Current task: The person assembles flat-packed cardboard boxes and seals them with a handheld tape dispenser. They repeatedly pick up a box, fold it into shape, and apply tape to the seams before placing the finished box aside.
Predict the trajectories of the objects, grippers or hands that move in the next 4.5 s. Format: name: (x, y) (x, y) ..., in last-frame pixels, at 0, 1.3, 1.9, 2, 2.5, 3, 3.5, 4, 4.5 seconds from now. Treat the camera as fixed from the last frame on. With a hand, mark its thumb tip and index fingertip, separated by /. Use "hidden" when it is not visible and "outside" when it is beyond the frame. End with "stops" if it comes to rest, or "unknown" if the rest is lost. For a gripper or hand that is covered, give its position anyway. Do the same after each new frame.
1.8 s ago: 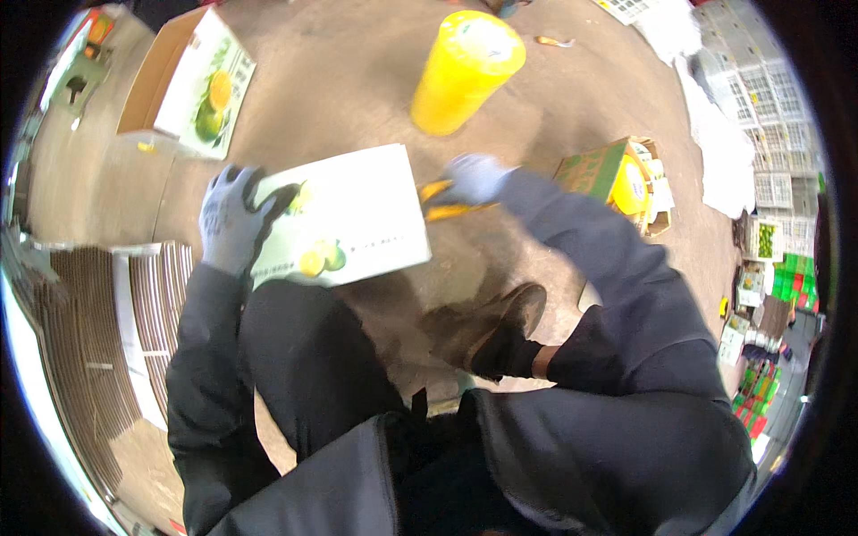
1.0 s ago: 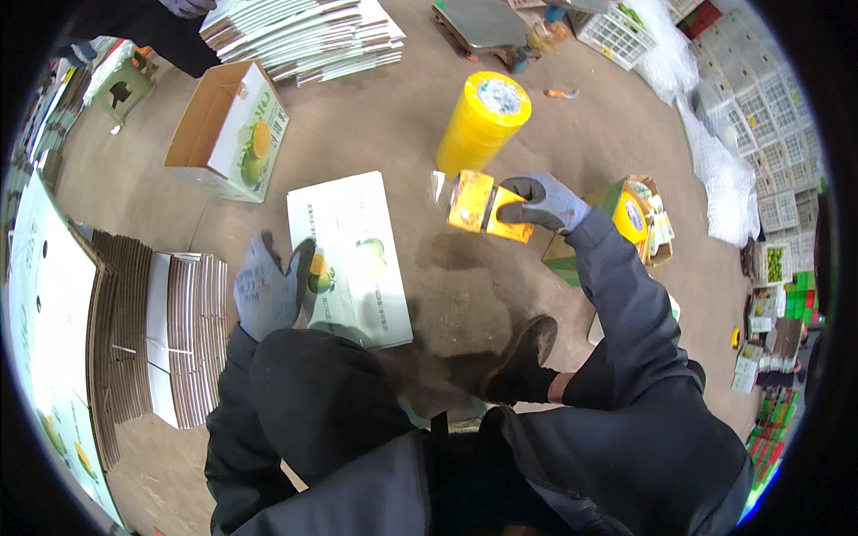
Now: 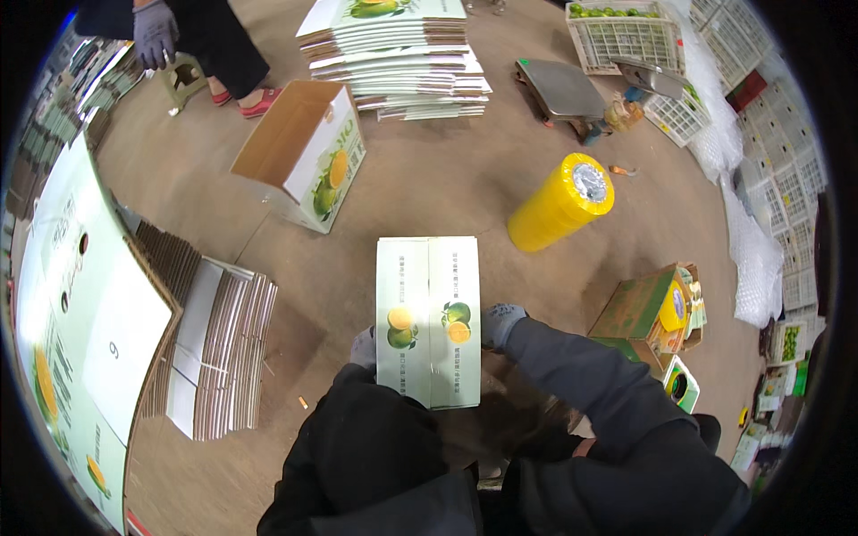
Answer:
white citrus-print cardboard box: (428, 320) (358, 165) stops
white citrus-print cardboard box: (87, 328) (87, 328) hidden hidden (480, 285) (464, 307) (431, 277) (409, 288) (414, 288)
yellow handheld tape dispenser: hidden (544, 301) (557, 324) stops
left hand: (391, 338)/(387, 333) (215, 447)/(113, 420) unknown
right hand: (480, 336)/(487, 327) (536, 301)/(552, 293) (553, 218)/(559, 203) (599, 202)/(602, 173) (519, 235)/(524, 222) (510, 295)/(521, 277) (498, 271)/(499, 263) (436, 278)/(447, 274) (475, 297)/(480, 278)

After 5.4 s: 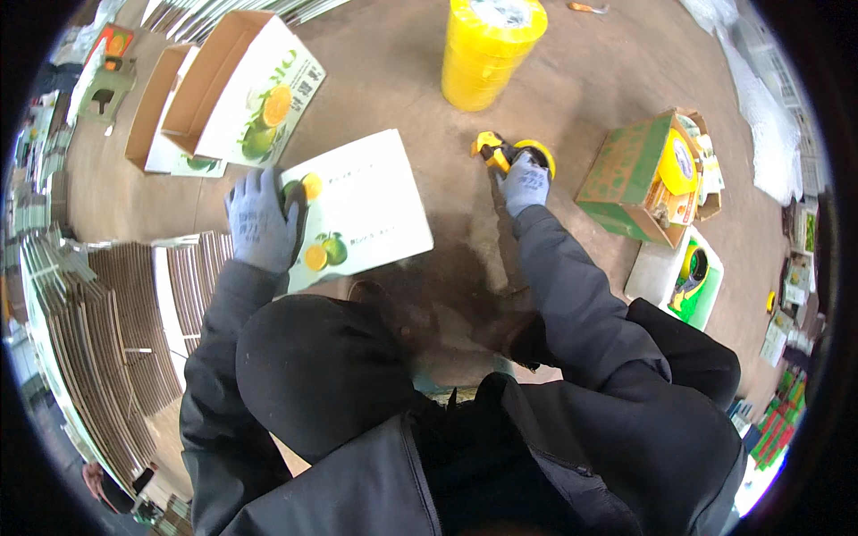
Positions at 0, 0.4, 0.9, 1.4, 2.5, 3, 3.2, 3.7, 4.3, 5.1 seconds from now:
white citrus-print cardboard box: (351, 210) (343, 206) (263, 250) (263, 250) (340, 215) (355, 207) (356, 205) (339, 232) (339, 232) (364, 224)
yellow handheld tape dispenser: (516, 155) (421, 109) (322, 197) (278, 222) (390, 184) (468, 174) (503, 166) (471, 170) (483, 216) (488, 243)
left hand: (293, 199)/(278, 174) (310, 189)/(287, 176) (273, 184)/(282, 177) (230, 222)/(246, 222) (284, 183)/(276, 176) (284, 189)/(272, 181) (282, 195)/(267, 191) (284, 242)/(272, 245) (197, 258)/(209, 258) (337, 226)/(345, 220)
right hand: (498, 168)/(520, 161) (483, 96)/(446, 95) (369, 169)/(367, 162) (315, 198)/(342, 183) (418, 179)/(432, 152) (462, 183)/(477, 172) (449, 187)/(461, 178) (489, 173)/(488, 153) (504, 223)/(510, 203) (415, 255)/(420, 245)

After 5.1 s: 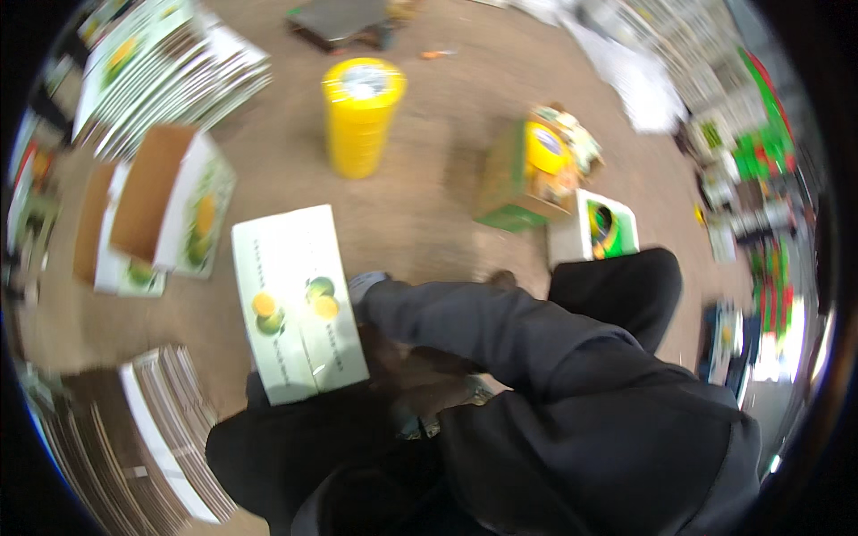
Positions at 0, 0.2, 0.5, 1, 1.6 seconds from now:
white citrus-print cardboard box: (299, 303) (319, 296) (253, 230) (225, 164) (212, 170)
yellow handheld tape dispenser: (404, 276) (405, 282) (414, 223) (425, 222) hidden
left hand: (275, 311)/(281, 305) (253, 307)/(258, 301) (210, 269)/(199, 260) (228, 166)/(222, 159) unknown
right hand: (351, 313)/(352, 305) (355, 298)/(358, 292) (411, 239)/(418, 228) (428, 233)/(435, 226) (349, 213)/(361, 192)

